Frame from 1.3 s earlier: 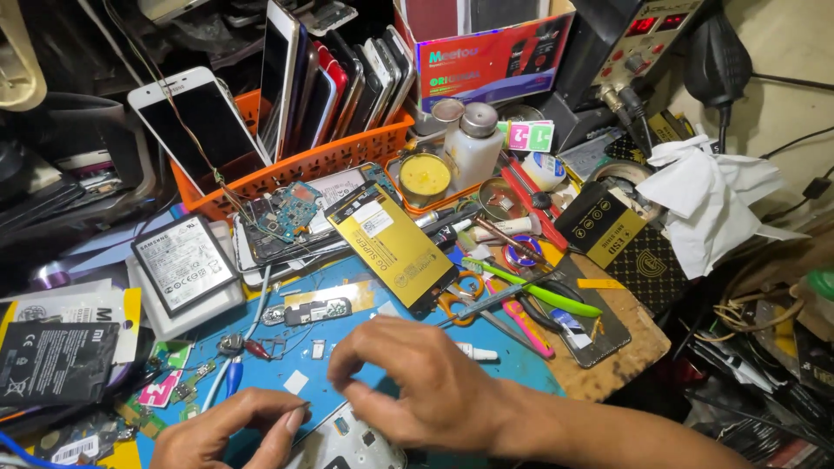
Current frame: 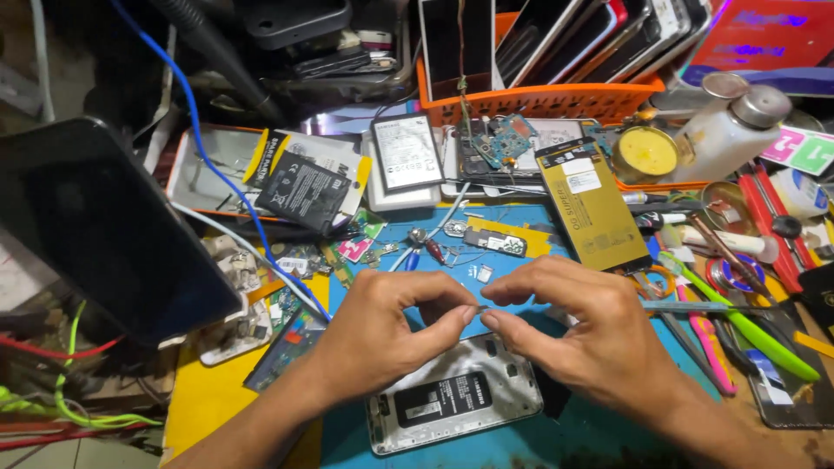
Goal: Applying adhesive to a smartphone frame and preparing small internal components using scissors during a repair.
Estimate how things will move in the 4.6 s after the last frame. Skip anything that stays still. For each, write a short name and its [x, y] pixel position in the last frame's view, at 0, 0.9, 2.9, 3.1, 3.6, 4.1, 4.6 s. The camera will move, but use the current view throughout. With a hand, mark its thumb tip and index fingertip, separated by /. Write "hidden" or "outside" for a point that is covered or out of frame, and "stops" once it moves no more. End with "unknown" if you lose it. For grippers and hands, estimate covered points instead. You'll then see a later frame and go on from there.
orange-handled scissors: [658, 297] [658, 297] [658, 297] [658, 297] [658, 297] [639, 296] [671, 326]
tiny dark phone component: [480, 309] [345, 297] [469, 371] [517, 370] [491, 364] [483, 362] [494, 362]
left hand: [473, 315]/[476, 318] [336, 307]/[342, 308] [472, 383]/[468, 378] [512, 371]/[518, 379] [485, 366]/[490, 377] [478, 368]/[481, 375] [489, 369]/[490, 380]
right hand: [488, 318]/[489, 300] [498, 430]/[479, 318] outside [744, 309]/[733, 286] [689, 294]/[677, 260] [633, 323]/[641, 287] [696, 379]/[708, 376]

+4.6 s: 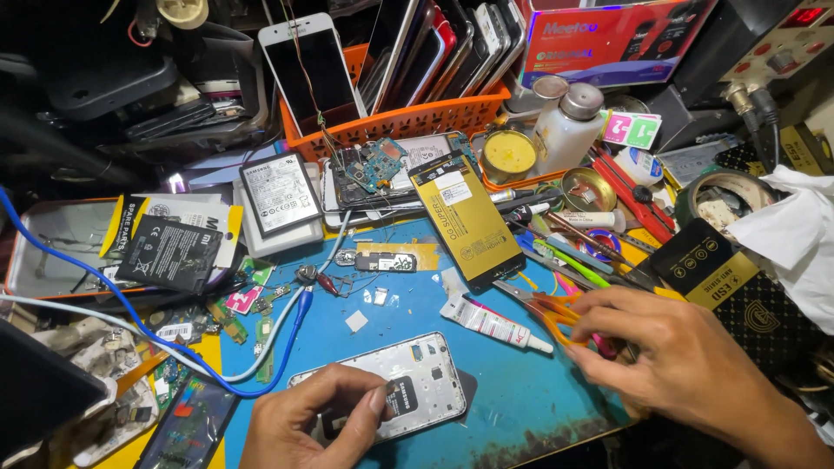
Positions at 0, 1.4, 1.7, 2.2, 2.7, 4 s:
orange-handled scissors: [550, 310] [474, 426] [478, 429] [477, 425] [478, 431] [491, 425]
tiny dark phone component: [390, 386] [432, 417] [434, 415] [437, 416] [439, 425] [445, 420]
left hand: [384, 394]/[389, 405] [432, 418]/[450, 416] [434, 421]/[455, 416] [433, 419]/[448, 419] [439, 433]/[446, 426] [439, 421]/[446, 427]
right hand: [574, 354]/[584, 349] outside/[465, 400] outside/[466, 406] [488, 457]/[468, 390] outside/[467, 409] outside/[490, 379]

